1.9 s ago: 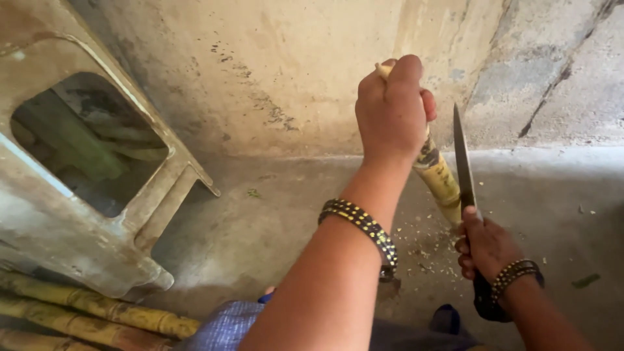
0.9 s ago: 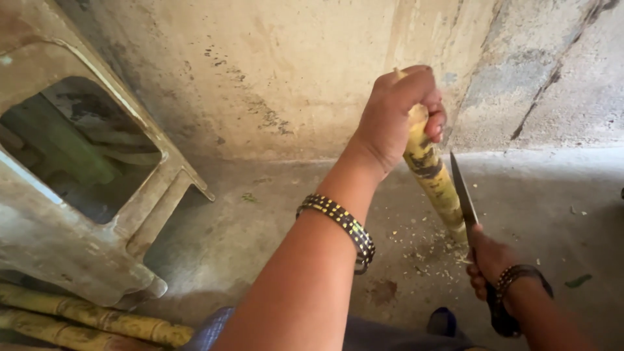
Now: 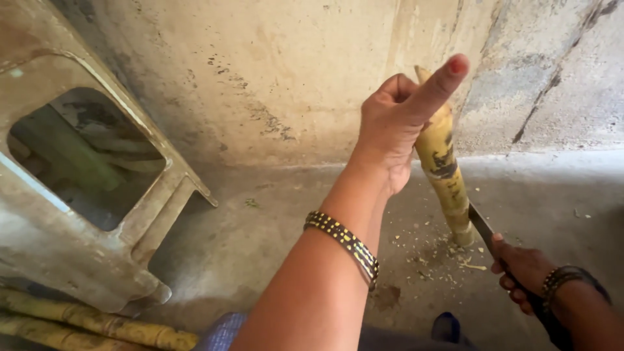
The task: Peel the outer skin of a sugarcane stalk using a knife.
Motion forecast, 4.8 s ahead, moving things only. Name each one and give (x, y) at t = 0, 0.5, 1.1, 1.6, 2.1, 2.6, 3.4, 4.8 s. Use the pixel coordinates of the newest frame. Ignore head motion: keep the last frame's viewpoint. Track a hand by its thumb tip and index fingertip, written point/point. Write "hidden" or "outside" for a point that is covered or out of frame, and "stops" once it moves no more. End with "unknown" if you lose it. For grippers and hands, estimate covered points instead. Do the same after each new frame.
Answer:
yellow sugarcane stalk: (443, 168) (443, 189) (427, 183) (419, 180) (429, 183) (433, 179) (423, 178) (440, 176)
black-handled knife: (493, 246) (477, 225) (480, 228) (462, 217) (485, 237) (487, 241) (488, 235) (485, 233)
left hand: (449, 77)/(425, 101) (435, 66)/(445, 107) (412, 75)/(415, 133) (399, 80)/(405, 130) (422, 78)/(425, 132) (426, 75)/(426, 128) (395, 78)/(408, 124) (463, 67)/(454, 116)
right hand: (496, 238)/(499, 274) (480, 226)/(477, 260) (489, 230)/(483, 267) (463, 224)/(467, 248) (491, 236)/(489, 274) (493, 244)/(490, 279) (508, 249)/(494, 262) (482, 243)/(483, 263)

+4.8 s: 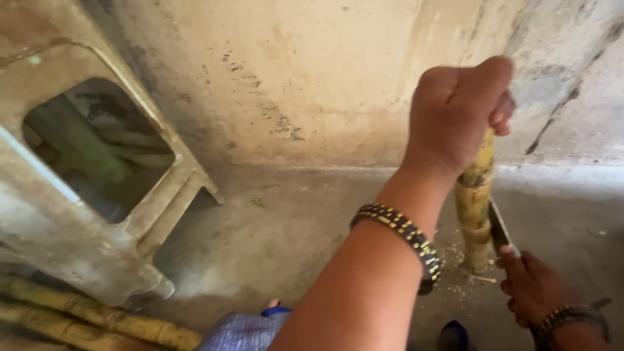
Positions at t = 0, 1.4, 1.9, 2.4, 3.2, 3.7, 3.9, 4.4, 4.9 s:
yellow sugarcane stalk: (475, 179) (472, 177) (477, 175) (463, 203) (475, 188) (474, 186) (475, 182) stops
black-handled knife: (504, 242) (509, 260) (513, 234) (508, 253) (501, 261) (508, 237) (509, 235) (497, 271) (514, 253)
left hand: (508, 67)/(494, 117) (484, 60)/(472, 107) (488, 63)/(470, 111) (404, 52)/(407, 85) (485, 67)/(472, 107) (473, 64)/(464, 101) (476, 64)/(467, 100) (499, 65)/(488, 104) (488, 60)/(478, 97)
right hand: (501, 251)/(500, 272) (510, 264)/(517, 291) (523, 239)/(518, 259) (512, 259)/(519, 282) (504, 265)/(514, 291) (514, 239)/(508, 269) (513, 241)/(511, 265) (504, 270)/(517, 290) (517, 259)/(523, 283)

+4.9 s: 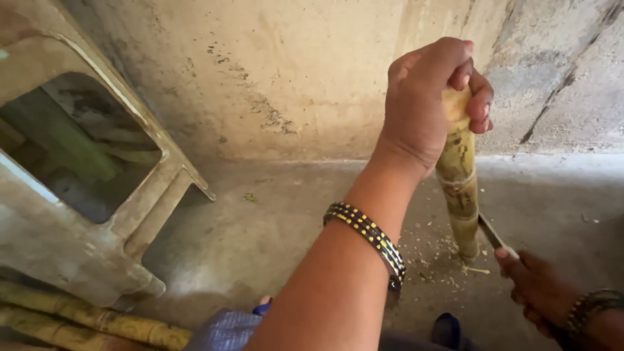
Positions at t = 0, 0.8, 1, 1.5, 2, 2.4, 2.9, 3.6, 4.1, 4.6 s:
yellow sugarcane stalk: (456, 171) (460, 176) (460, 176) (448, 172) (453, 171) (445, 168) (443, 191) (461, 174) (444, 183) (381, 194)
black-handled knife: (497, 244) (491, 233) (496, 230) (495, 227) (496, 225) (497, 252) (484, 245) (489, 257) (485, 258) (485, 240)
left hand: (465, 46)/(456, 84) (489, 48)/(483, 103) (498, 65)/(487, 106) (459, 50)/(458, 93) (457, 27)/(462, 88) (451, 31)/(449, 82) (414, 38)/(425, 87) (486, 48)/(473, 95) (462, 146)/(443, 122) (349, 181)/(341, 164)
right hand: (500, 249)/(505, 273) (502, 236)/(493, 260) (497, 234)/(493, 255) (512, 230)/(497, 261) (506, 235)/(505, 259) (502, 252)/(507, 285) (487, 251)/(489, 278) (486, 263)/(496, 288) (481, 263)/(488, 289) (492, 255)/(492, 277)

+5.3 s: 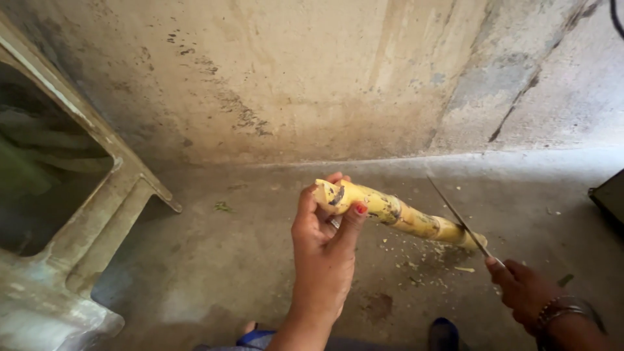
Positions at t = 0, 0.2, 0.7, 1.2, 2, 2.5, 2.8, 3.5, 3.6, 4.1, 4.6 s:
yellow sugarcane stalk: (400, 214) (406, 216) (398, 220) (408, 212) (468, 205) (478, 218) (507, 227) (562, 249) (556, 242) (542, 205) (510, 191)
black-handled knife: (478, 243) (468, 239) (460, 235) (481, 234) (474, 252) (479, 266) (498, 244) (488, 259) (475, 266) (485, 261) (518, 222)
left hand: (359, 205)/(342, 182) (363, 209)/(335, 174) (371, 211)/(345, 179) (386, 198)/(374, 170) (425, 74)/(441, 123) (439, 73)/(452, 113) (476, 65)/(484, 89) outside (606, 22)/(604, 91) outside/(558, 50) outside/(541, 43)
right hand: (489, 259)/(497, 281) (481, 256)/(483, 278) (474, 259)/(482, 278) (494, 251)/(495, 278) (484, 260)/(481, 291) (484, 275)/(489, 305) (505, 252)/(498, 291) (499, 250)/(483, 282) (486, 259)/(475, 291) (497, 252)/(484, 284) (539, 217)/(509, 252)

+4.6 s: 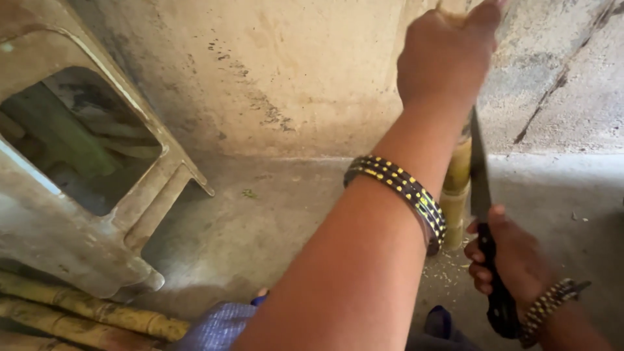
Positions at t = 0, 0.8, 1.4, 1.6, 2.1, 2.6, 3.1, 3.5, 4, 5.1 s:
yellow sugarcane stalk: (458, 171) (480, 17) (464, 188) (463, 192) (455, 190) (460, 191) (454, 189) (456, 195) (457, 184) (436, 174)
black-handled knife: (482, 205) (483, 217) (479, 214) (483, 204) (475, 217) (478, 218) (473, 240) (475, 214) (481, 205) (473, 228)
left hand: (500, 2)/(484, 47) (509, 10)/(479, 41) (484, 11)/(440, 34) (480, 10)/(441, 34) (462, 22)/(438, 41) (469, 15)/(441, 35) (457, 24)/(435, 44) (461, 24)/(441, 50) (479, 24)/(449, 39) (444, 42)/(411, 54)
right hand: (499, 200)/(473, 232) (499, 212)/(477, 242) (486, 211)/(471, 244) (490, 207)/(471, 236) (482, 225)/(469, 255) (472, 221)/(467, 249) (475, 244)/(469, 271) (481, 223)/(470, 247) (487, 212)/(473, 236) (483, 236)/(470, 266)

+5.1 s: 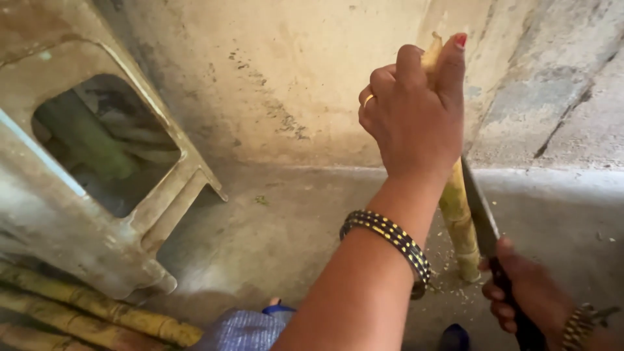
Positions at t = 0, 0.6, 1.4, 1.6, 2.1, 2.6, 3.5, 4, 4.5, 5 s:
yellow sugarcane stalk: (453, 185) (460, 191) (470, 202) (467, 203) (470, 207) (467, 203) (467, 218) (455, 179) (445, 179) (453, 181)
black-handled knife: (488, 239) (483, 232) (491, 223) (487, 255) (493, 239) (490, 219) (482, 252) (485, 244) (482, 227) (489, 229)
left hand: (464, 51)/(427, 62) (472, 46)/(429, 63) (487, 47)/(444, 63) (486, 48)/(442, 63) (491, 43)/(447, 62) (480, 46)/(440, 63) (456, 65)/(451, 119) (422, 52)/(447, 102) (411, 66)/(437, 102) (425, 55)/(451, 97)
right hand: (500, 248)/(486, 278) (490, 240)/(484, 270) (500, 233)/(489, 262) (493, 253)/(491, 284) (499, 247)/(496, 276) (503, 234)/(490, 261) (488, 253)/(485, 287) (487, 248)/(488, 277) (490, 241)/(487, 262) (501, 243)/(492, 275)

